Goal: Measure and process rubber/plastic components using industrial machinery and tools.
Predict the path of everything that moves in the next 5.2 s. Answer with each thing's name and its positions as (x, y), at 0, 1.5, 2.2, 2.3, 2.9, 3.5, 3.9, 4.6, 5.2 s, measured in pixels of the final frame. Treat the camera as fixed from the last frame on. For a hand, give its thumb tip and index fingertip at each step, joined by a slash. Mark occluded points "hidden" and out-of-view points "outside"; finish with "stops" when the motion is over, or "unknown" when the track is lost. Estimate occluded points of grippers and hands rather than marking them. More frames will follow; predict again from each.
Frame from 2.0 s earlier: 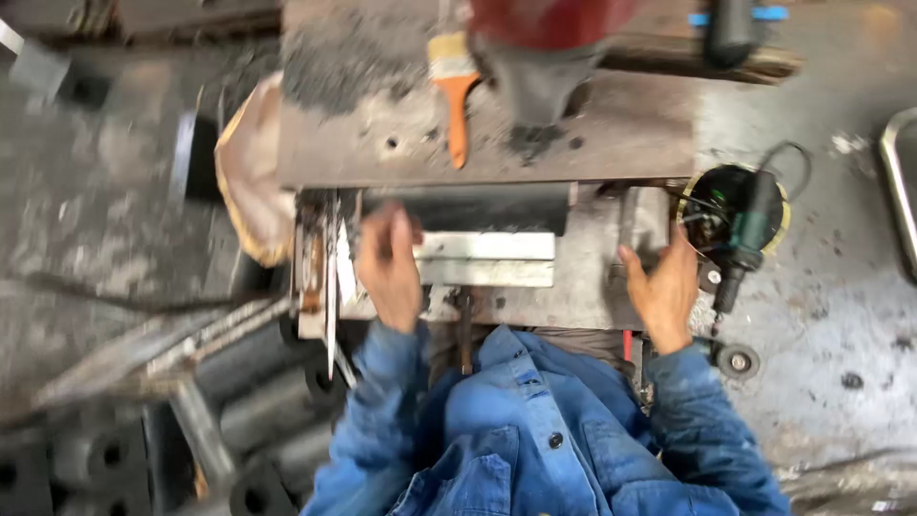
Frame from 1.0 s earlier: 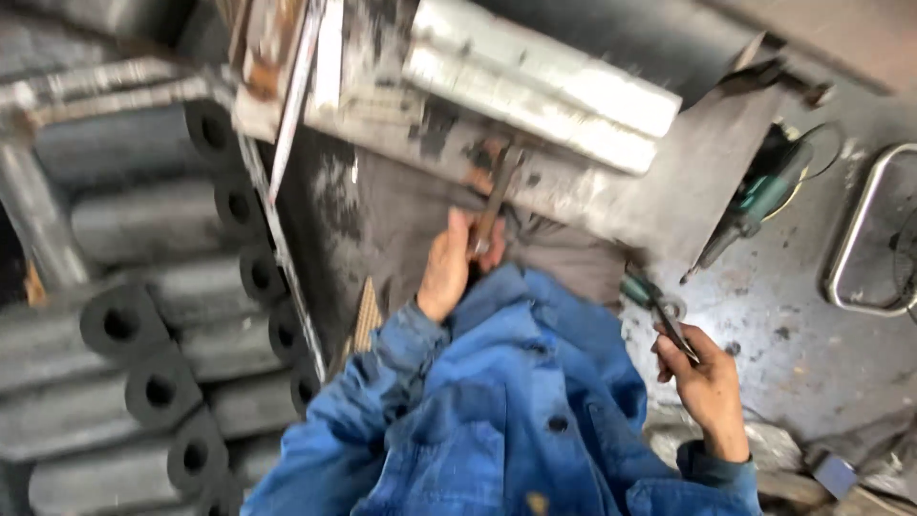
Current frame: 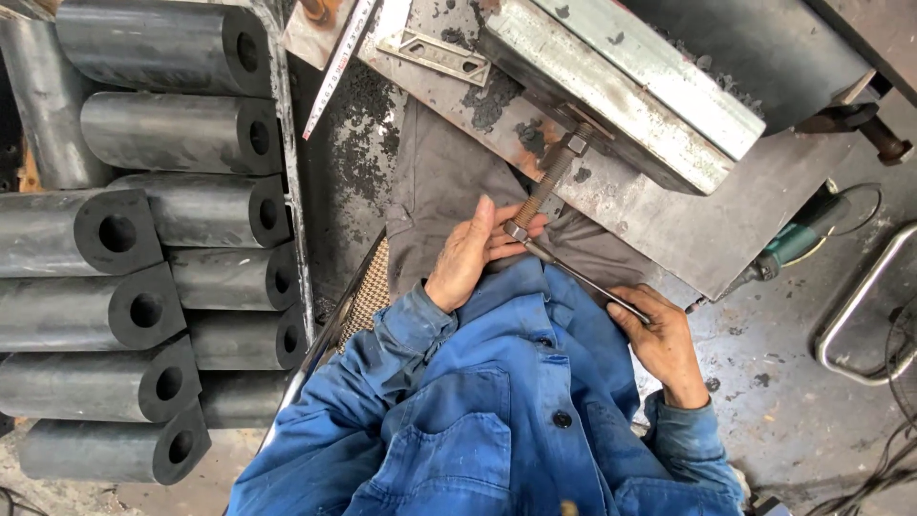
open-end steel wrench: (583, 278) (436, 197) (634, 279) (661, 265) (634, 238) (416, 248) (397, 293) outside outside
long rusty clamp bolt: (546, 183) (556, 197) (544, 191) (539, 194) (542, 191) (540, 196) (528, 216) (536, 206) (554, 214)
dark steel clamp bolt: (874, 132) (874, 132) (874, 132) (874, 132) (874, 132) (874, 132) (874, 132) (874, 132) (916, 161)
left hand: (480, 202)/(529, 207) (479, 222)/(515, 217) (470, 210)/(525, 204) (474, 210)/(528, 204) (482, 210)/(539, 217) (490, 224)/(527, 232) (497, 230)/(525, 234) (530, 239)/(508, 265) (511, 241)/(520, 260)
right hand: (610, 309)/(609, 291) (366, 201)/(381, 174) (882, 366)/(702, 328) (900, 317)/(781, 284) (800, 233)/(722, 241) (381, 264)/(366, 220) (320, 346)/(282, 338) outside outside

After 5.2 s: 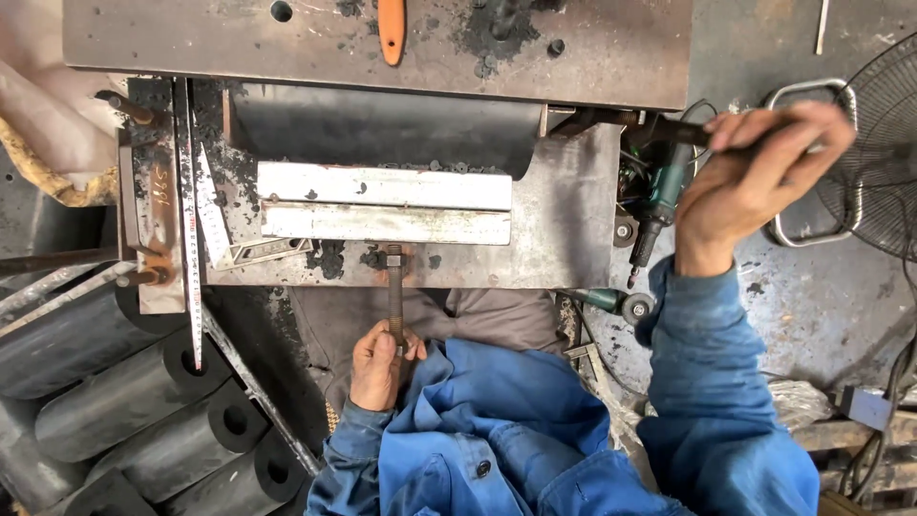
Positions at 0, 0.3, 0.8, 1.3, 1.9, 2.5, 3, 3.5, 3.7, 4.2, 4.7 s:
open-end steel wrench: (709, 136) (703, 203) (728, 134) (739, 148) (646, 180) (710, 42) (637, 228) (567, 164) stops
left hand: (382, 338)/(409, 340) (382, 336)/(408, 344) (379, 353)/(405, 344) (371, 343)/(411, 348) (387, 350)/(420, 351) (361, 348)/(401, 346) (364, 342)/(403, 349) (368, 350)/(399, 347) (361, 345)/(403, 342) (362, 348)/(405, 346) (365, 339)/(405, 344)
right hand: (805, 128)/(791, 121) (782, 193)/(773, 190) (832, 139)/(814, 131) (809, 160)/(801, 156) (636, 237)/(645, 217) outside (641, 277)/(658, 271) (639, 117)/(623, 142) (641, 105)/(622, 115) (629, 115)/(623, 104) (626, 117)/(621, 98)

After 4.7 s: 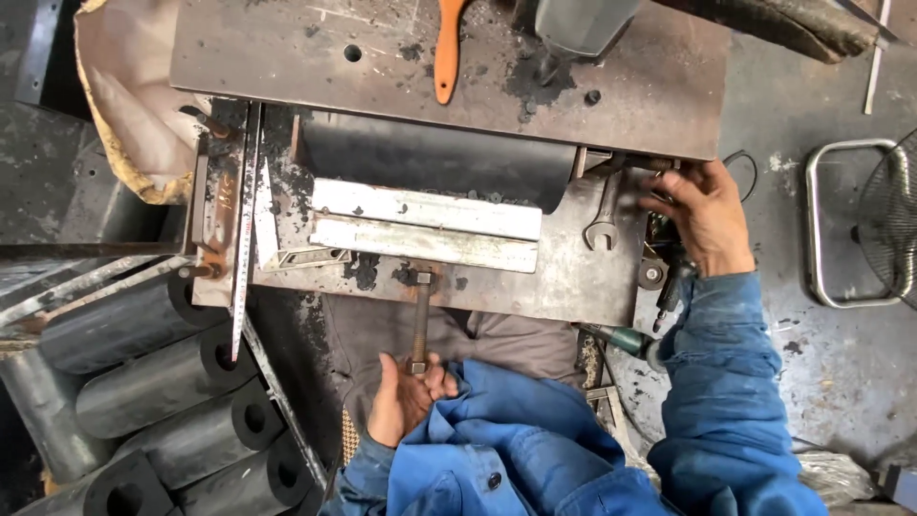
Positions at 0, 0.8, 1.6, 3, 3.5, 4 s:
silver square-tube clamp block: (426, 225) (426, 225) (426, 225) (531, 247) (571, 278) (156, 16)
small metal spacer plate: (580, 162) (580, 162) (570, 257) hidden hidden hidden
left hand: (395, 347)/(432, 358) (396, 349)/(438, 358) (389, 343)/(427, 346) (444, 245)/(437, 233) (479, 248)/(477, 238) (20, 121)/(84, 142)
right hand: (674, 165)/(671, 146) (677, 176)/(693, 157) (591, 284)/(595, 240) (587, 300)/(640, 237) (654, 343)/(692, 281) (548, 279)/(559, 236)

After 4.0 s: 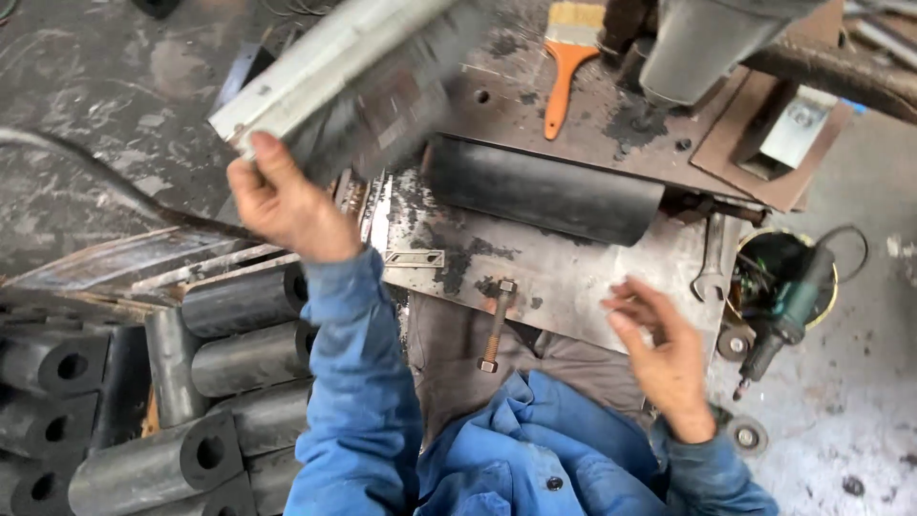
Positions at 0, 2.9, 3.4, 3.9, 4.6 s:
silver square-tube clamp block: (358, 79) (631, 46) stops
wooden-handled hammer: (845, 75) (493, 112) (300, 288) (508, 228) (789, 258)
left hand: (261, 140)/(288, 157) (351, 145)/(335, 121) (213, 319)/(280, 291) (287, 341)/(335, 308) (283, 380)/(376, 371)
right hand: (618, 320)/(632, 281) outside/(899, 59) unknown

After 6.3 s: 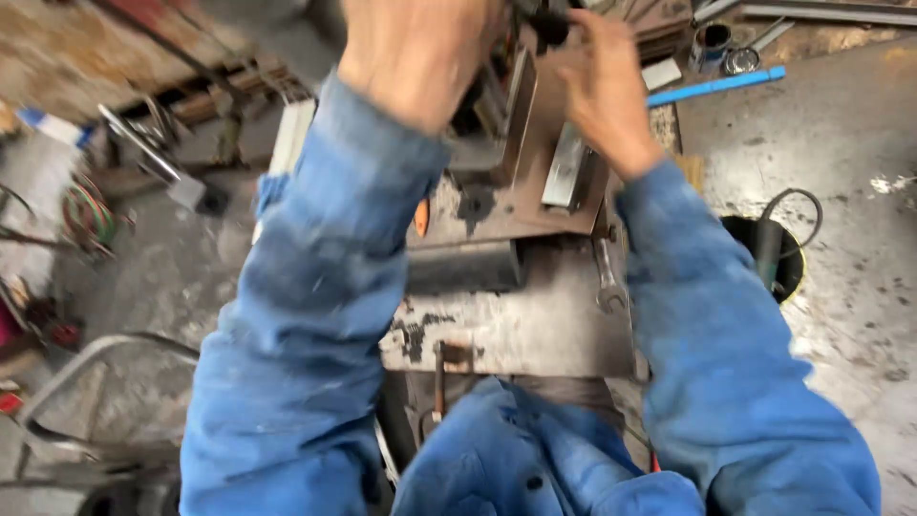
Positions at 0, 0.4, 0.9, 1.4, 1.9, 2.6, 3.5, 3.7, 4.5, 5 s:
black rubber fender with two drilled holes: (456, 268) (456, 268) (428, 255) (471, 293) (537, 329) (516, 319) (525, 314) (540, 310) stops
white measuring tape strip: (304, 303) (304, 303) (304, 303) (304, 303) (304, 303) (304, 303) (313, 286) (318, 297) (501, 251) (566, 265)
left hand: (445, 11)/(434, 3) (389, 273)/(393, 272) (419, 331)/(401, 304) (523, 357)/(526, 306) (447, 285)/(436, 255) (382, 308)/(377, 288) (331, 353)/(325, 353) (341, 376)/(340, 378) (421, 309)/(424, 308) (445, 272)/(431, 273)
right hand: (571, 69)/(581, 17) (518, 265)/(535, 242) (459, 311)/(488, 291) (518, 382)/(544, 351) (591, 425)/(617, 389) (414, 339)/(429, 275) (472, 327)/(479, 289) (407, 361)/(393, 329) (680, 287)/(718, 264) (679, 280)/(675, 270)

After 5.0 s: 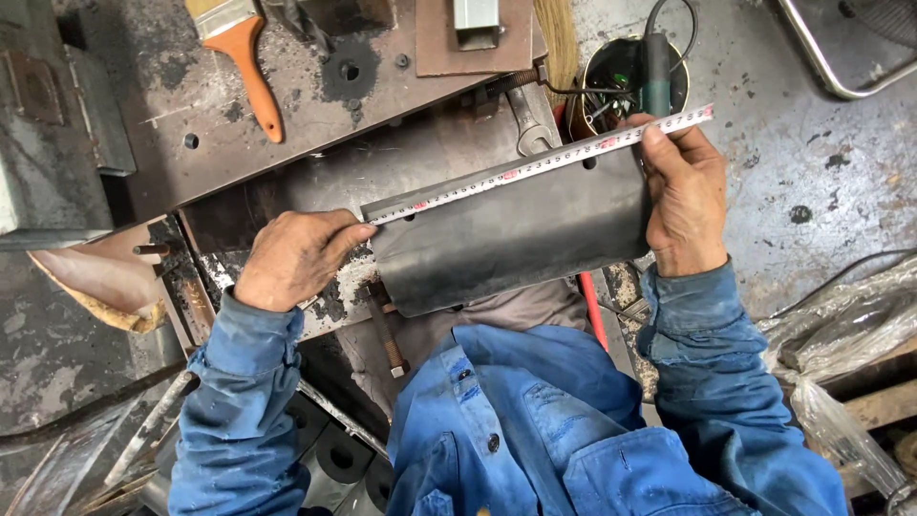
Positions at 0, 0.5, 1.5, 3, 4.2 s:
white measuring tape strip: (533, 168) (519, 172) (519, 174) (521, 174) (504, 188)
left hand: (374, 237)/(355, 245) (351, 228)/(350, 220) (346, 228)/(346, 216) (346, 231)/(347, 221) (348, 241)/(351, 229)
right hand: (656, 132)/(643, 121) (650, 141)/(641, 128) (646, 142)/(632, 134) (644, 145)/(632, 136) (657, 148)/(648, 143)

